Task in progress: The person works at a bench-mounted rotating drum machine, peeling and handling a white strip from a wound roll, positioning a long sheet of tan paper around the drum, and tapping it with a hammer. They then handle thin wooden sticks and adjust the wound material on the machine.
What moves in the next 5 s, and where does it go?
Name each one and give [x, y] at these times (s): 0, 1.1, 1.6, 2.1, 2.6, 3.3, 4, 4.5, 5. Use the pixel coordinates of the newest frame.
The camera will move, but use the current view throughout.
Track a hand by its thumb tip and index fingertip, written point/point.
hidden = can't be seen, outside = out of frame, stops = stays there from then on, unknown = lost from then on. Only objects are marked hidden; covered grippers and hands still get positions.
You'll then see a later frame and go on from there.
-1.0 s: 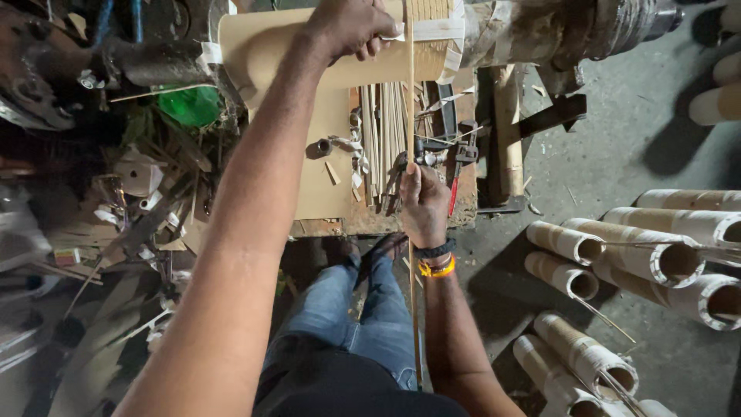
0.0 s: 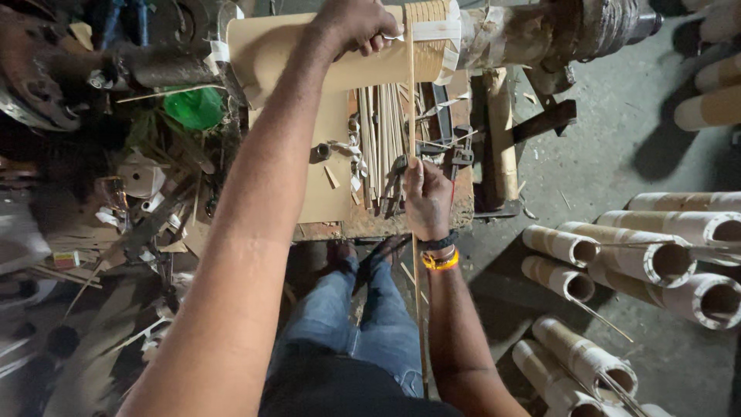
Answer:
long thin tan strip: [413, 180] [411, 186] [404, 201] [404, 201] [404, 201] [404, 201] [404, 198] stops
white tape strip: [424, 30] [414, 8] [404, 12] stops
left hand: [407, 28]/[395, 35] outside [352, 22]/outside [350, 31]/[344, 11] [372, 135]/[369, 123] [410, 140]/[403, 129] [396, 109]/[398, 114] [390, 93]/[384, 95] [390, 89]/[385, 92]
right hand: [413, 161]/[406, 179] [412, 135]/[402, 159] [521, 77]/[529, 70] [523, 78]/[532, 75] [509, 98]/[537, 94] [478, 114]/[479, 118] [426, 188]/[405, 190] [408, 189]/[397, 208] [407, 184]/[398, 200]

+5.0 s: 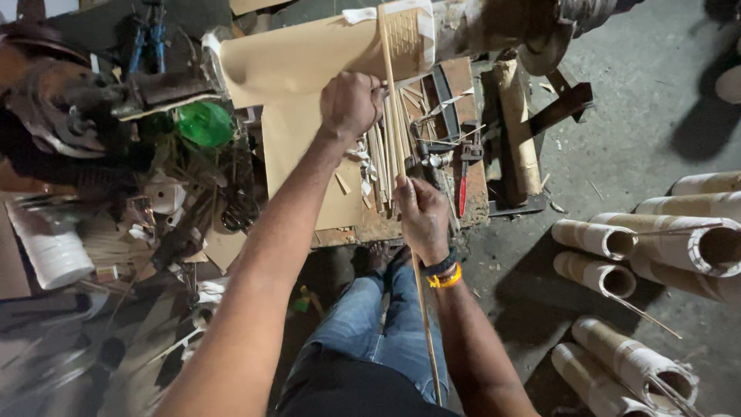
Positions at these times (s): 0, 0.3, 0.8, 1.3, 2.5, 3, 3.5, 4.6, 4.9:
long thin tan strip: [404, 191] [407, 186] [409, 186] [414, 184] [417, 184] [422, 188] [425, 201] [417, 213] [418, 209]
white tape strip: [381, 10] [381, 10] [390, 39] [400, 69] [386, 21] [378, 22] stops
left hand: [381, 90]/[377, 93] [385, 86]/[380, 90] [383, 80]/[377, 86] [380, 66]/[377, 77] [393, 19]/[385, 26] [347, 46]/[328, 35] [384, 67]/[385, 38] [377, 55]/[385, 22] [380, 49]/[386, 16]
right hand: [402, 179]/[396, 196] [403, 172]/[398, 188] [403, 167]/[400, 185] [405, 149]/[399, 173] [399, 111]/[397, 135] [415, 172]/[412, 195] [418, 193]/[413, 215] [415, 228]/[411, 244] [414, 228]/[413, 242]

